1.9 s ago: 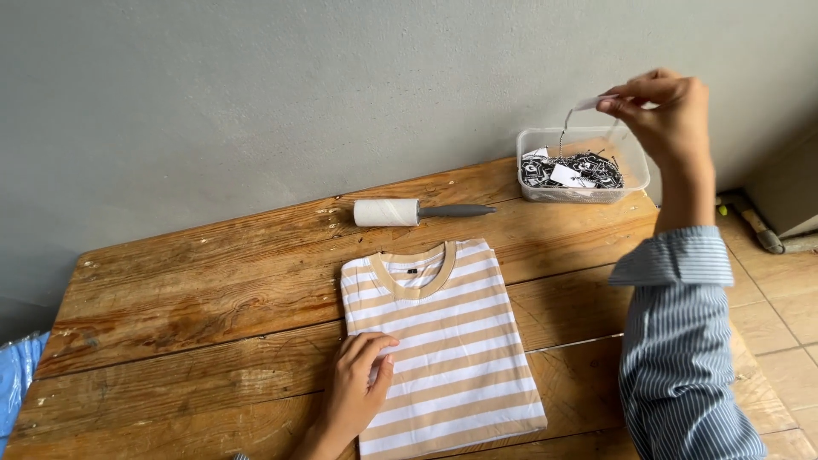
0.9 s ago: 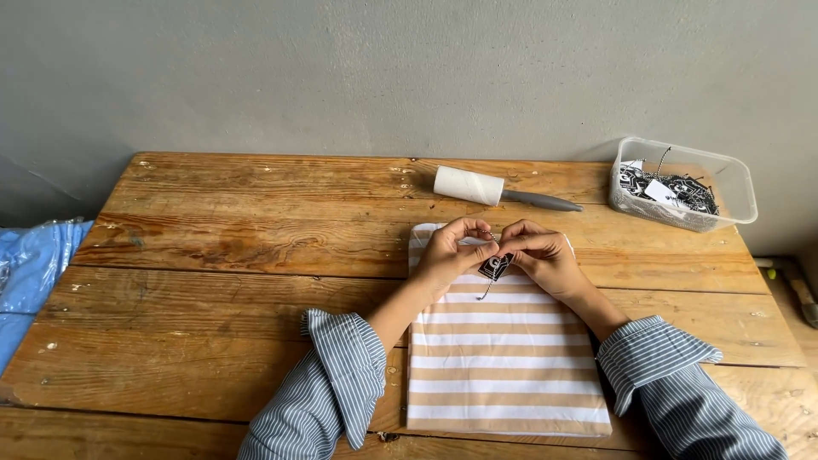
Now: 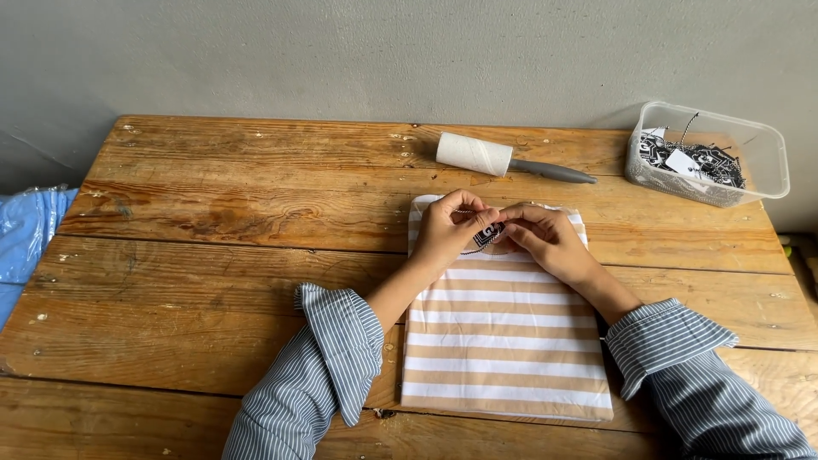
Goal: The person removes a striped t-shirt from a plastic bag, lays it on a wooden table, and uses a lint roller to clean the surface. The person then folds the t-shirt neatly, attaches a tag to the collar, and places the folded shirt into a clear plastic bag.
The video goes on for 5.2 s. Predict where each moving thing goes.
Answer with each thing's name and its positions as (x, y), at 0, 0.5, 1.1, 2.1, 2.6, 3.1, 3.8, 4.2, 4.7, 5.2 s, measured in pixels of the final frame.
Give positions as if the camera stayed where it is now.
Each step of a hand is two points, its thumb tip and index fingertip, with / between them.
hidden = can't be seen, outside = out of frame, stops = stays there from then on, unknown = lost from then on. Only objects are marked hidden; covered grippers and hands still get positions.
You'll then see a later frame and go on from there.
black hang tag with string: (487, 234) (491, 226) (495, 247) (496, 239) (504, 245) stops
left hand: (497, 212)/(483, 211) (491, 213)/(487, 209) (492, 235)/(485, 237) (486, 232)/(480, 228) (484, 238)/(487, 235) (483, 228)/(489, 219) stops
right hand: (506, 227)/(495, 220) (507, 225)/(503, 195) (515, 222)/(511, 208) (517, 214)/(514, 202) (509, 220)/(504, 212) (508, 218)/(505, 212) (507, 226)/(505, 219) (504, 226)/(504, 218) (501, 227)/(500, 219) (500, 222)/(499, 213)

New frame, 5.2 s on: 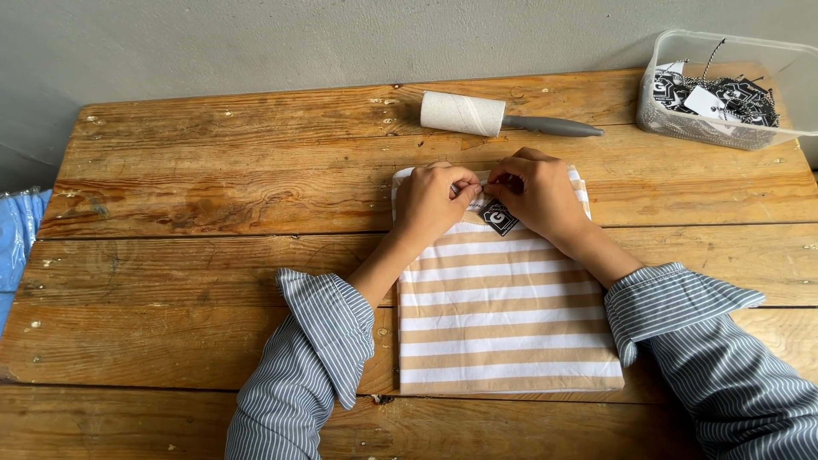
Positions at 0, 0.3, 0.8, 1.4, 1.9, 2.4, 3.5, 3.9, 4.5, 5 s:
black hang tag with string: (498, 217) (499, 215) (498, 215) (500, 215) (499, 217) (501, 216) (487, 212) (486, 211) (478, 205) (468, 200)
thin needle tool: hidden hidden hidden (757, 38) (620, 114) (499, 182) (482, 184) hidden hidden hidden
left hand: (472, 190)/(476, 184) (475, 191)/(483, 185) (479, 185)/(476, 192) (479, 185)/(476, 192) (479, 188)/(478, 189) (478, 189)/(477, 188) (466, 181)/(469, 176) (461, 186)/(461, 189) (449, 160)/(452, 163) (447, 159)/(445, 160)
right hand: (494, 187)/(492, 178) (495, 187)/(494, 178) (734, 97)/(706, 103) (750, 75)/(749, 63) (585, 140)/(557, 134) (521, 182)/(510, 177) (507, 188)/(498, 182) (585, 131)/(575, 125) (520, 195)/(512, 179) (476, 215)/(474, 207)

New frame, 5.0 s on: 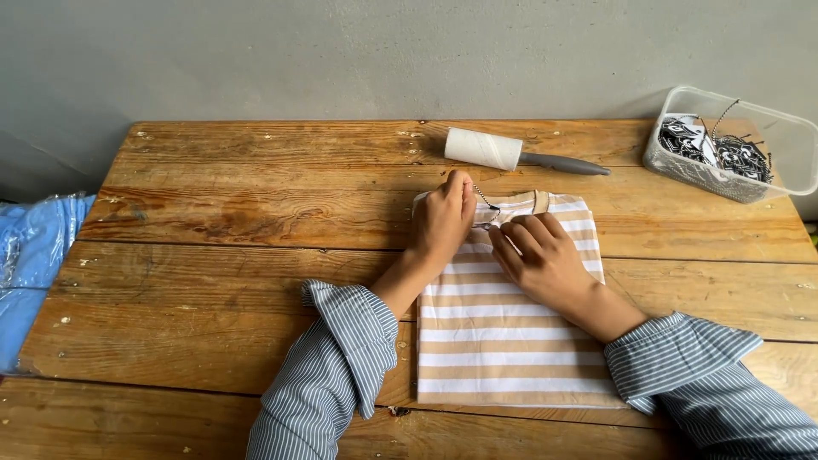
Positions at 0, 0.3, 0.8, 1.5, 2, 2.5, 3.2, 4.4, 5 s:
black hang tag with string: (488, 227) (489, 221) (495, 216) (471, 214) (505, 215) (499, 218) (499, 223) (493, 209) (497, 214)
left hand: (470, 189)/(468, 190) (459, 183)/(463, 187) (452, 173)/(454, 173) (445, 161)/(454, 164) (491, 196)/(486, 176) (482, 196)/(483, 176) (475, 194)/(456, 161) (479, 189)/(484, 189) (490, 200)/(483, 171)
right hand: (496, 241)/(494, 234) (491, 241)/(487, 238) (481, 230)/(491, 222) (471, 198)/(468, 191) (481, 180)/(476, 178) (476, 189)/(471, 188) (477, 193)/(477, 187) (483, 190)/(480, 182) (484, 193)/(489, 186)

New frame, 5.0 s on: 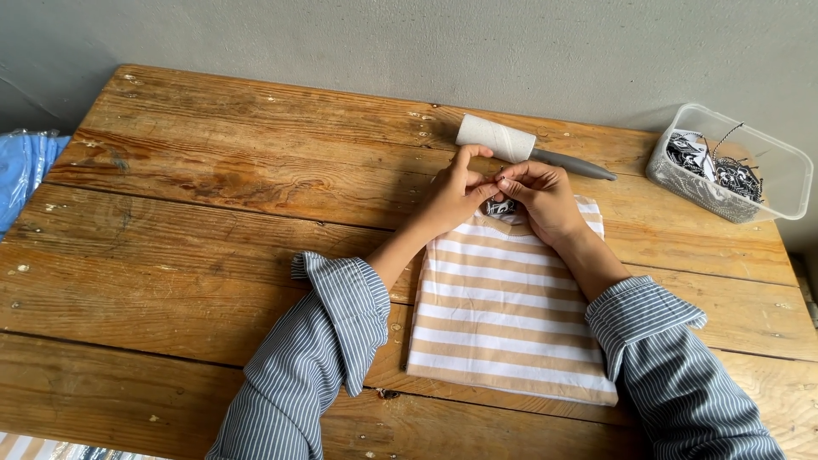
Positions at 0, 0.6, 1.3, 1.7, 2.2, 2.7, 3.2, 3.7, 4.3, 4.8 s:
black hang tag with string: (502, 206) (500, 202) (501, 200) (504, 206) (508, 208) (517, 218) (510, 219) stops
left hand: (499, 189)/(495, 160) (495, 174)/(493, 173) (489, 182)/(495, 176) (492, 204)/(494, 205) (515, 220)/(507, 194) (519, 217)/(501, 234) (465, 264)/(459, 202) (472, 446)/(481, 359) outside outside
right hand: (492, 183)/(499, 176) (490, 182)/(493, 175) (497, 178)/(499, 170) (508, 171)/(515, 162) (505, 175)/(505, 165) (534, 189)/(530, 183) (578, 242)/(569, 210) outside outside outside

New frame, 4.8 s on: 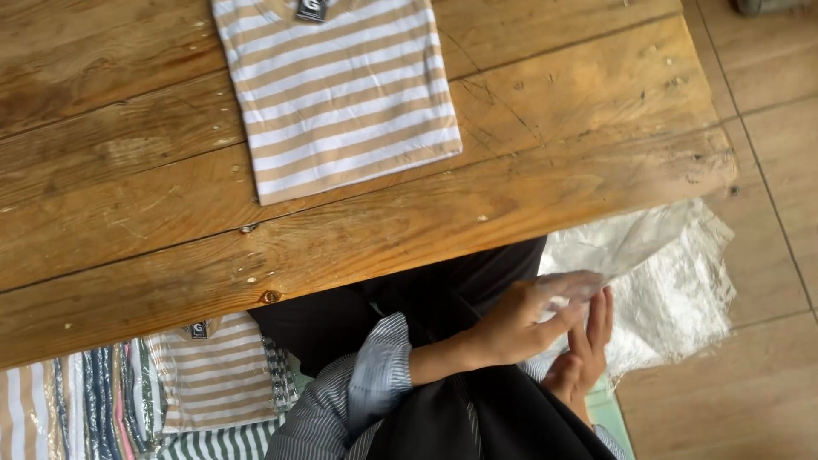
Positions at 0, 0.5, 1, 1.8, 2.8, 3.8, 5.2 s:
beige and white striped t-shirt: (339, 79) (339, 79) (359, 90) (445, 120) (427, 119) (459, 129) (165, 58)
black hang tag with string: (311, 6) (311, 6) (339, 13) hidden hidden hidden hidden
clear plastic bag: (620, 256) (231, 206) (175, 114) (88, 65) (84, 83) (85, 73) outside
left hand: (580, 316)/(591, 269) (107, 187)/(107, 155) (49, 74)/(20, 69) (242, 138)/(213, 64) (240, 137)/(195, 71) (236, 120)/(247, 101) (183, 143)/(214, 60)
right hand: (585, 354)/(581, 299) (519, 121)/(491, 101) (426, 78)/(405, 73) (412, 81)/(402, 61) (312, 91)/(309, 71) (449, 93)/(446, 42) (353, 101)/outside

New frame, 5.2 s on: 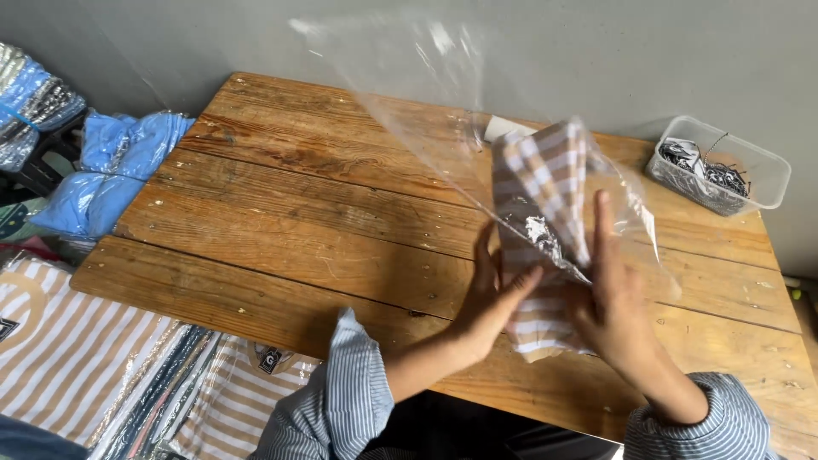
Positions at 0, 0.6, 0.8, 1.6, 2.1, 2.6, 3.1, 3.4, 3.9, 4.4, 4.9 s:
beige and white striped t-shirt: (543, 233) (547, 270) (568, 257) (520, 280) (547, 279) (516, 240) (517, 233) (519, 232) (530, 234) (547, 250) (523, 269)
black hang tag with string: hidden hidden hidden hidden hidden hidden hidden hidden (566, 263) (595, 262) (573, 256)
clear plastic bag: (492, 160) (535, 218) (559, 231) (542, 243) (530, 261) (522, 249) (531, 243) (533, 245) (552, 258) (574, 262) (557, 277)
left hand: (536, 278)/(512, 223) (575, 319)/(517, 238) (566, 341)/(518, 264) (490, 297)/(494, 279) (516, 320)/(492, 281) (523, 325)/(483, 283) (525, 351)/(486, 292) (523, 360)/(510, 302) (534, 370)/(541, 318) (501, 179)/(494, 147) (459, 217)/(446, 190)
right hand: (580, 284)/(608, 204) (575, 268)/(599, 197) (596, 242)/(592, 194) (553, 318)/(527, 278) (530, 311)/(526, 262) (495, 269)/(489, 223) (525, 236)/(532, 195) (522, 260)/(508, 221) (654, 333)/(674, 279) (700, 281)/(702, 247) (688, 258)/(692, 236)

